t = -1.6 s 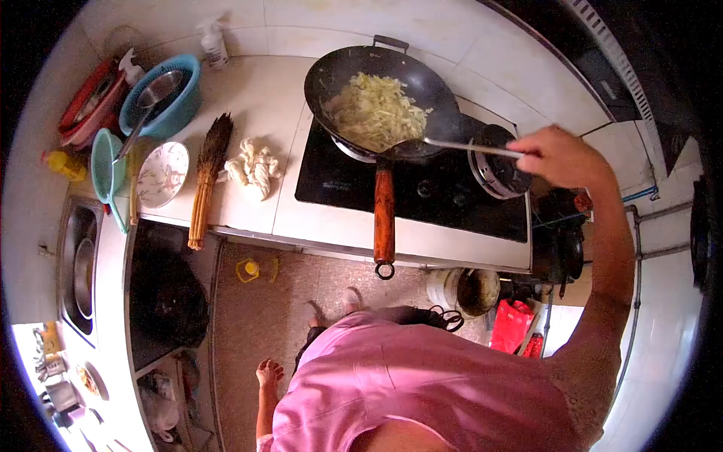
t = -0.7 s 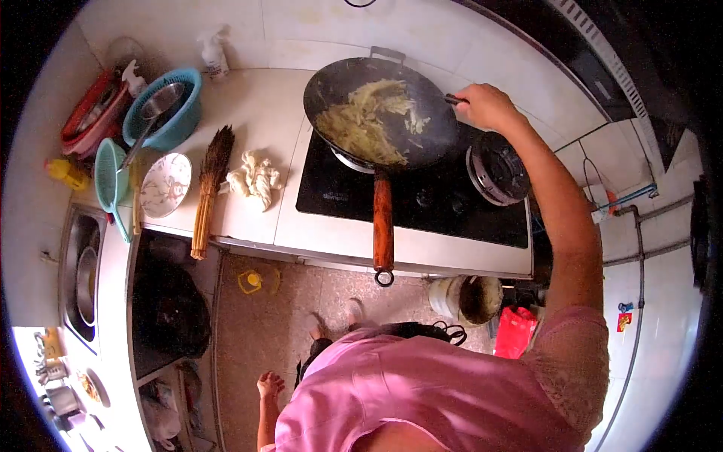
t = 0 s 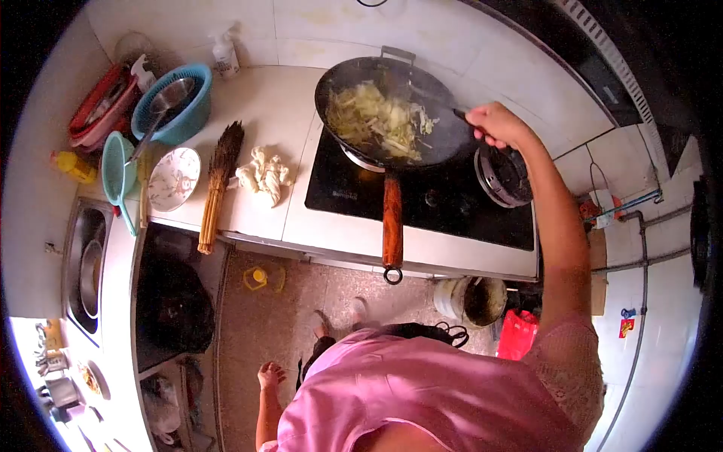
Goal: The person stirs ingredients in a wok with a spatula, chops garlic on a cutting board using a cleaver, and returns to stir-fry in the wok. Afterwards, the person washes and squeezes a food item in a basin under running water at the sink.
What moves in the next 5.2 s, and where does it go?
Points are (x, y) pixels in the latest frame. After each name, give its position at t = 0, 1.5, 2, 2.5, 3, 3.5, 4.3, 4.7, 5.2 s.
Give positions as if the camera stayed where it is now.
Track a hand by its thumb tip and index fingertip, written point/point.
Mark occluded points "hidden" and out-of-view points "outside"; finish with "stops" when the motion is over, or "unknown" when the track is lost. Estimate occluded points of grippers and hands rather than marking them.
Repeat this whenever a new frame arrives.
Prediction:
metal spatula with dark red handle: (432, 99) (414, 119) (442, 115) (428, 150) (466, 140) (419, 129) hidden hidden hidden
left hand: (273, 363)/(273, 361) (283, 373)/(283, 371) (279, 368)/(278, 365) (283, 379)/(282, 379) (279, 372)/(279, 370) (280, 369)/(279, 367) (271, 388)/(270, 393) (284, 381)/(282, 386) (288, 382)/(287, 388)
right hand: (468, 117)/(472, 127) (433, 132)/(437, 129) (489, 134)/(491, 138) (471, 173)/(469, 178) (516, 163)/(509, 150) (445, 150)/(447, 145) (465, 301)/(460, 305) (460, 253)/(469, 250) (451, 246)/(455, 245)

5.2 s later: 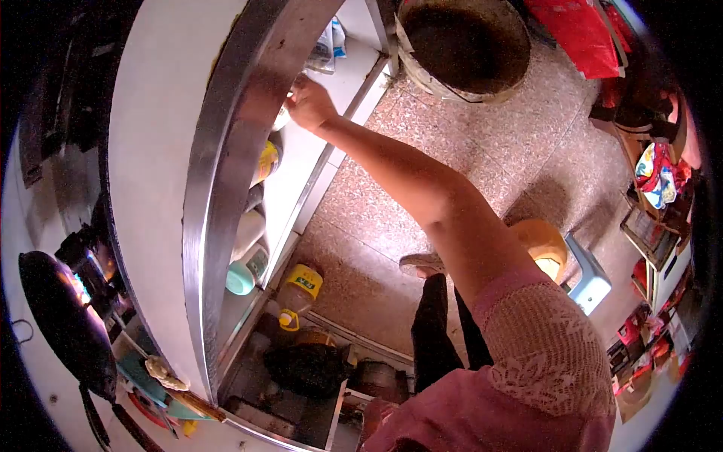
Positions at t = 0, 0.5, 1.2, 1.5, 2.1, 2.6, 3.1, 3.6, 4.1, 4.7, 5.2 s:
white plastic seasoning packet: (321, 51) (200, 149) hidden hidden hidden hidden hidden hidden (463, 174) (337, 46) hidden
left hand: (375, 394)/(380, 396) (376, 390)/(381, 392) (362, 394)/(367, 391) (385, 398)/(384, 391) (382, 398)/(382, 392) (389, 399)/(390, 394) (393, 401)/(394, 396) (384, 403)/(388, 398) (353, 392)/(360, 390) (349, 376)/(354, 377) (365, 394)/(371, 393)
right hand: (282, 96)/(285, 82) (315, 59)/(327, 61) unknown

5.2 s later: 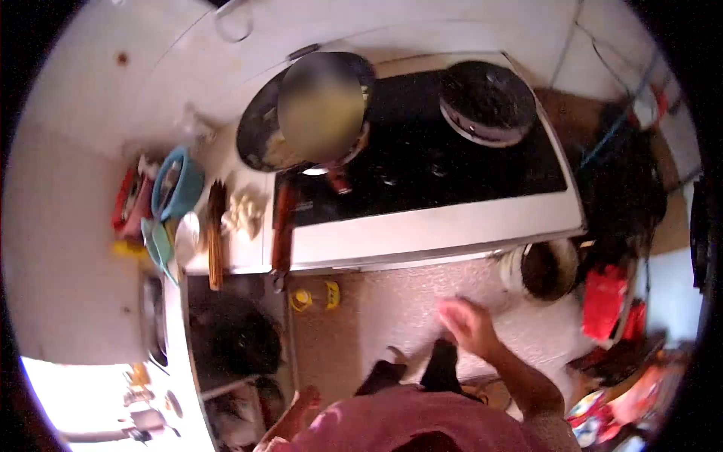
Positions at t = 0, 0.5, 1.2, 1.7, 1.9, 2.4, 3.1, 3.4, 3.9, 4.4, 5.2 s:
metal spatula with dark red handle: (336, 169) (305, 117) (290, 130) (318, 85) (312, 110) (295, 81) (316, 102) (322, 123) hidden hidden hidden
long-handled steel water dipper: (169, 184) (169, 184) (169, 184) (169, 184) (169, 184) (169, 184) (169, 184) (169, 184) (169, 184) (124, 207) (136, 317)
left hand: (314, 388)/(317, 391) (309, 382)/(310, 379) (299, 361)/(300, 357) (292, 350)/(296, 348) (292, 360)/(294, 358) (263, 330)/(261, 325) (199, 274)/(182, 279) (173, 284)/(166, 293) (173, 270)/(167, 270) (132, 327)/(127, 324) (125, 309)/(125, 308)
right hand: (444, 317)/(443, 306) (320, 127)/(317, 115) (297, 140)/(296, 125) (328, 94)/(333, 87) (329, 109)/(331, 99) (307, 86)/(312, 78) (328, 109)/(327, 95) (335, 127)/(347, 113) (141, 227)/(158, 231) (124, 249)/(126, 245) (137, 328)/(138, 327)

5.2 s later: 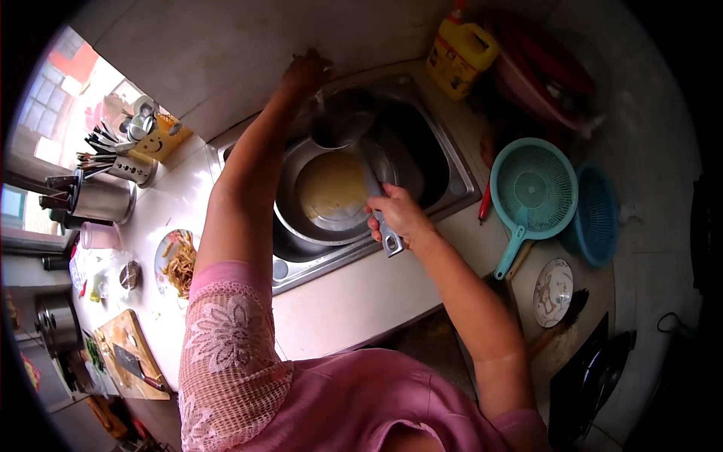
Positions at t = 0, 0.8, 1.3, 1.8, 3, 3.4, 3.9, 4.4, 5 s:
metal spatula with dark red handle: hidden hidden hidden (615, 421) (602, 434) (604, 426) (601, 450) (604, 424) (609, 418)
long-handled steel water dipper: (351, 136) (587, 253) (625, 398) (655, 318) (624, 306) stops
left hand: (331, 72)/(328, 66) (305, 64)/(306, 52) (315, 195)/(319, 180) (381, 260)/(382, 242) (439, 405)/(440, 400) (414, 415)/(416, 408) (418, 429)/(417, 422) (419, 418)/(416, 411) (428, 419)/(425, 413)
right hand: (369, 203)/(369, 199) (574, 389)/(570, 377) (599, 420)/(604, 420) (624, 372)/(624, 367) (591, 436)/(598, 428) (598, 427)/(603, 421) (595, 451)/(599, 445) (598, 421)/(601, 416) (602, 413)/(607, 407)

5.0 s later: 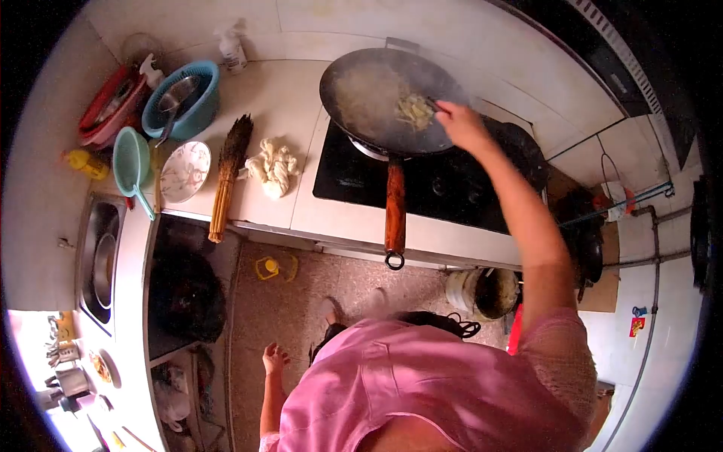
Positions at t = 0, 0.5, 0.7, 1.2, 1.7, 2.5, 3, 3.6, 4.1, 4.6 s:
metal spatula with dark red handle: (427, 102) (455, 129) (454, 103) (456, 103) (464, 125) (474, 138) (434, 110) (447, 129) (447, 91) (436, 138)
left hand: (278, 346)/(276, 342) (285, 355)/(285, 352) (278, 349)/(277, 346) (288, 359)/(288, 356) (284, 354)/(285, 351) (291, 357)/(291, 354) (287, 352)/(286, 348) (284, 349)/(284, 347) (291, 353)/(292, 350) (297, 360)/(296, 358)
right hand: (439, 118)/(440, 106) (489, 136)/(483, 126) (468, 119)/(467, 110) (490, 112)/(484, 104) (516, 142)/(508, 131) (518, 145)/(511, 132) (477, 128)/(472, 115) (475, 142)/(475, 132) (467, 105)/(466, 98) (492, 152)/(487, 144)

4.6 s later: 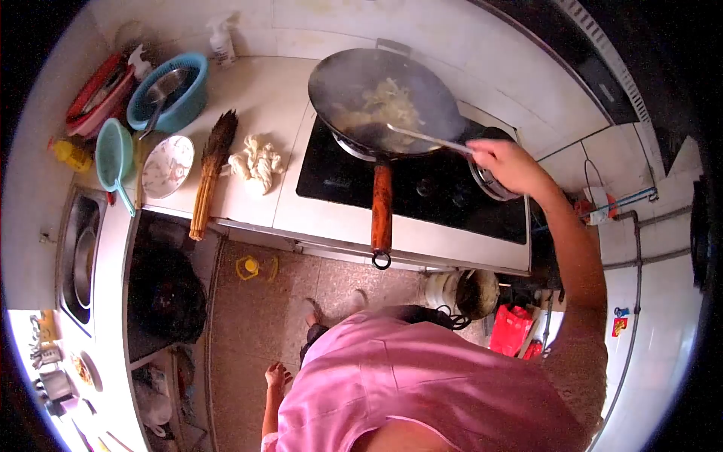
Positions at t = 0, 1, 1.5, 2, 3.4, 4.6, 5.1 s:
left hand: (279, 362)/(278, 360) (261, 387)/(259, 383) outside outside outside stops
right hand: (480, 154)/(476, 146) (419, 161)/(425, 145) (183, 415)/(173, 405) (152, 451)/(148, 447) outside outside outside

